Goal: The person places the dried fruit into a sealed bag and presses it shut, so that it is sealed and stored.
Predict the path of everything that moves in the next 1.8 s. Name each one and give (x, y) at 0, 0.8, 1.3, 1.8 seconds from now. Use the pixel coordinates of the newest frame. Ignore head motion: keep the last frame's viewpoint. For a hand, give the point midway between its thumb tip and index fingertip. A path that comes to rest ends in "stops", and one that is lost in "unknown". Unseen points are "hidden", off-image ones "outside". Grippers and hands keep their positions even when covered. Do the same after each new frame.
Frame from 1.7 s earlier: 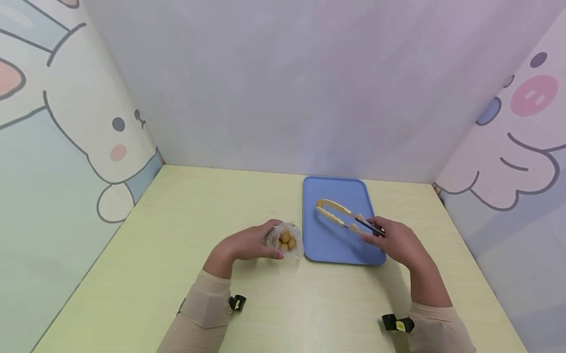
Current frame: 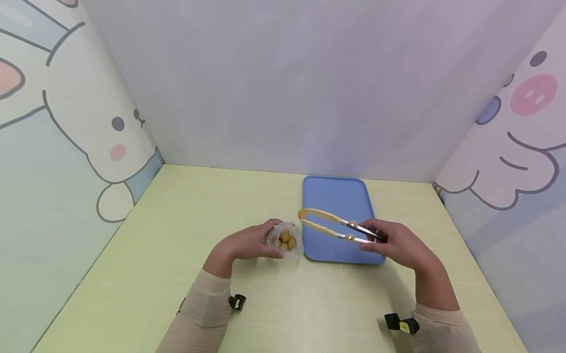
cream-tipped metal tongs: (346, 228) (339, 240) (332, 243) (328, 245)
piece of dried fruit: (302, 215) (292, 231) (286, 235) hidden
right hand: (362, 242) (356, 251) (349, 254) (346, 256)

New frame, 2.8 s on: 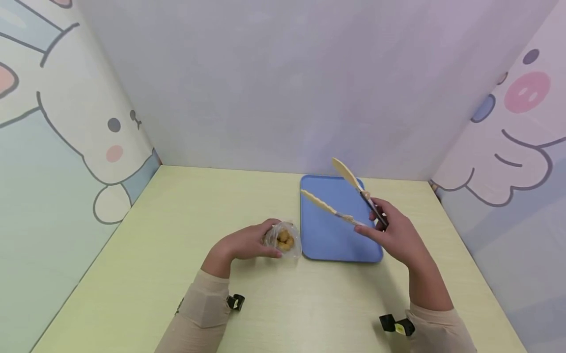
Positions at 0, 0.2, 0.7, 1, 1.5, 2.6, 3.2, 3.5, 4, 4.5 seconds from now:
cream-tipped metal tongs: (356, 206) (368, 202) (408, 204) (415, 214) (414, 224) (406, 240) stops
right hand: (364, 217) (377, 214) (416, 219) (425, 227) (424, 237) (412, 255) (410, 255) (413, 248) (410, 227) (379, 220)

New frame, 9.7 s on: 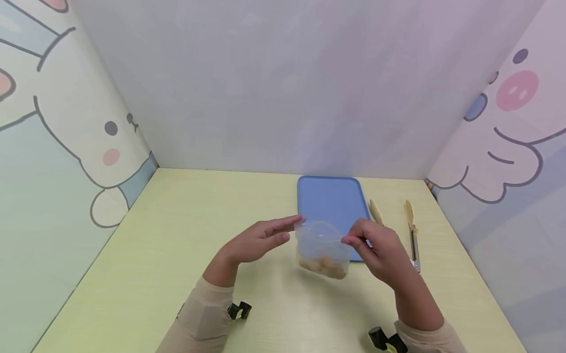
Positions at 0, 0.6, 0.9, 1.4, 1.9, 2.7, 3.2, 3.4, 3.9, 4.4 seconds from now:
clear zip bag of dried fruit: (322, 249) (312, 246) (304, 244) (290, 234) (290, 236) (296, 238) (296, 242) (295, 243) (295, 254) (308, 254)
left hand: (296, 230) (297, 231) (292, 226) (265, 209) (261, 207) (265, 205) (270, 210) (276, 214) (290, 226) (289, 240)
right hand: (351, 246) (350, 243) (342, 240) (315, 264) (315, 278) (325, 282) (321, 280) (320, 262) (329, 253) (333, 249)

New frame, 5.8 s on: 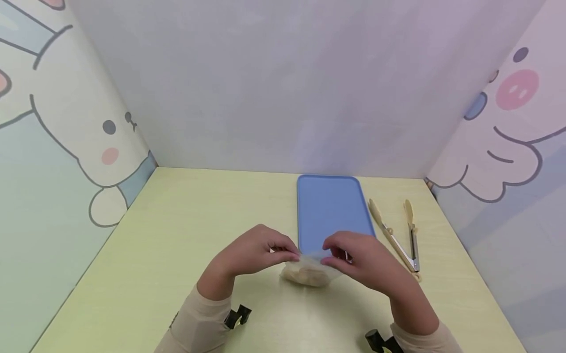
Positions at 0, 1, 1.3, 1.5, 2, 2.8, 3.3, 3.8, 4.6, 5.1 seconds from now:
clear zip bag of dried fruit: (310, 271) (310, 269) (311, 269) (311, 267) (309, 262) stops
left hand: (297, 264) (296, 261) (295, 261) (293, 259) (288, 251) (282, 246) (285, 247) stops
right hand: (327, 261) (337, 261) (344, 256) (345, 260) (344, 251) (345, 246) (339, 241) (338, 243) (334, 250) (335, 250)

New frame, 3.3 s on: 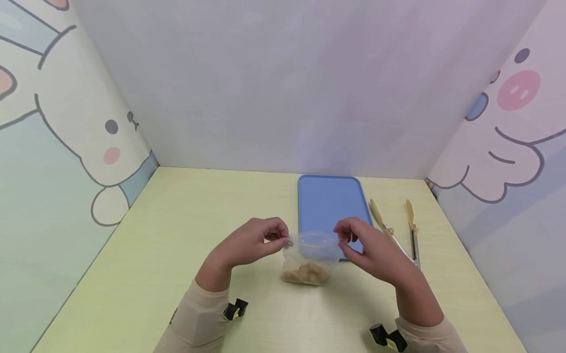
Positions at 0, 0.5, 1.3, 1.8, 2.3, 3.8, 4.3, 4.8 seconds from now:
left hand: (286, 246) (288, 248) (291, 249) (290, 248) (291, 248) (294, 250) (297, 251) (299, 252)
right hand: (340, 241) (339, 243) (336, 250) (336, 250) (333, 250) (328, 252) (324, 253) (324, 253)

